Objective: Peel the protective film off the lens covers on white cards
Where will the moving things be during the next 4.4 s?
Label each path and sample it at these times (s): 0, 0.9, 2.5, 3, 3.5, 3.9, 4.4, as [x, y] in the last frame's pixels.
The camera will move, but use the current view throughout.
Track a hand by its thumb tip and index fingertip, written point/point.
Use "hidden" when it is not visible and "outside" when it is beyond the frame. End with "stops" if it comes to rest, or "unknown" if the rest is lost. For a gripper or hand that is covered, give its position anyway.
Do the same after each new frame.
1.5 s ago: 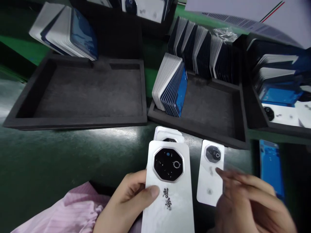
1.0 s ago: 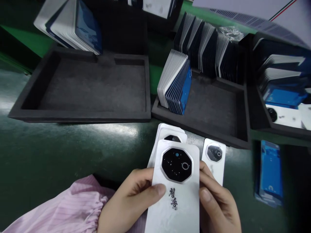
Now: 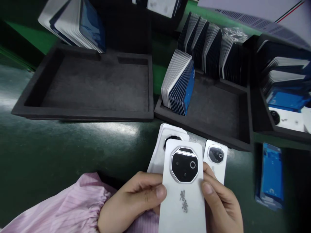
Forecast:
white card with black lens cover: [183, 195] [185, 196] [195, 203] [191, 204] [191, 199] [190, 198] [187, 201]
left hand: [171, 187]/[181, 213] [183, 213]/[202, 206] [177, 199]/[181, 203] [178, 188]/[185, 194] [175, 186]/[185, 196] [176, 189]/[185, 206] [173, 187]/[170, 207]

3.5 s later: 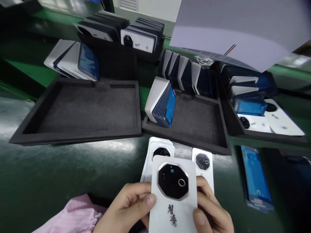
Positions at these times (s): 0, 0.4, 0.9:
left hand: [158, 193]/[169, 203] [158, 195]/[169, 212] [160, 197]/[160, 220]

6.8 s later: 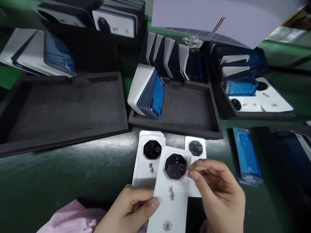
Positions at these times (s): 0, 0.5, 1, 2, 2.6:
white card with black lens cover: [171, 193] [172, 194] [172, 195] [201, 162] [201, 162]
white card with black lens cover: [150, 165] [150, 165] [150, 165] [150, 170] [155, 177]
left hand: [162, 198]/[147, 224] [164, 197]/[150, 228] [164, 199]/[146, 222] [129, 164]/[140, 162] [141, 178]/[148, 171]
right hand: [189, 168]/[195, 167] [189, 167]/[194, 166] [185, 169]/[190, 165] [169, 163]/[177, 161] [164, 175]/[169, 189]

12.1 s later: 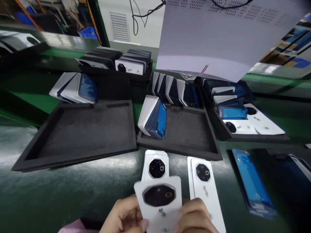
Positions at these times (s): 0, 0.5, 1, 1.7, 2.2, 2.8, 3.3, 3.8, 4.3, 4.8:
white card with black lens cover: hidden [157, 204] [157, 201] [155, 204] [152, 208] [153, 207] [154, 210] [158, 212] stops
clear lens film: hidden hidden hidden hidden hidden hidden [174, 201] [165, 187] [166, 187] [167, 189]

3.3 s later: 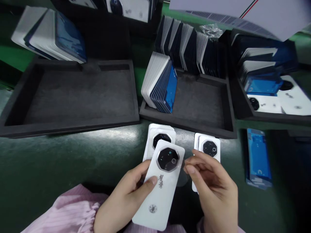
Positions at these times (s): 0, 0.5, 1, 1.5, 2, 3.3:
white card with black lens cover: [159, 184] [163, 187] [164, 187] [165, 186] [184, 183] [210, 167]
white card with black lens cover: [158, 140] [158, 140] [158, 140] [158, 140] [158, 140] [160, 176]
clear lens film: [182, 177] [172, 163] [172, 163] [174, 165] hidden hidden
left hand: [161, 175]/[168, 164] [168, 182]/[173, 169] [168, 184]/[174, 174] [165, 189]/[171, 177] [166, 183]/[173, 169] [155, 170]/[162, 171]
right hand: [187, 163]/[192, 152] [185, 164]/[188, 153] [185, 164]/[188, 156] [182, 163]/[186, 157] [198, 163]/[195, 161] [170, 170]/[174, 171]

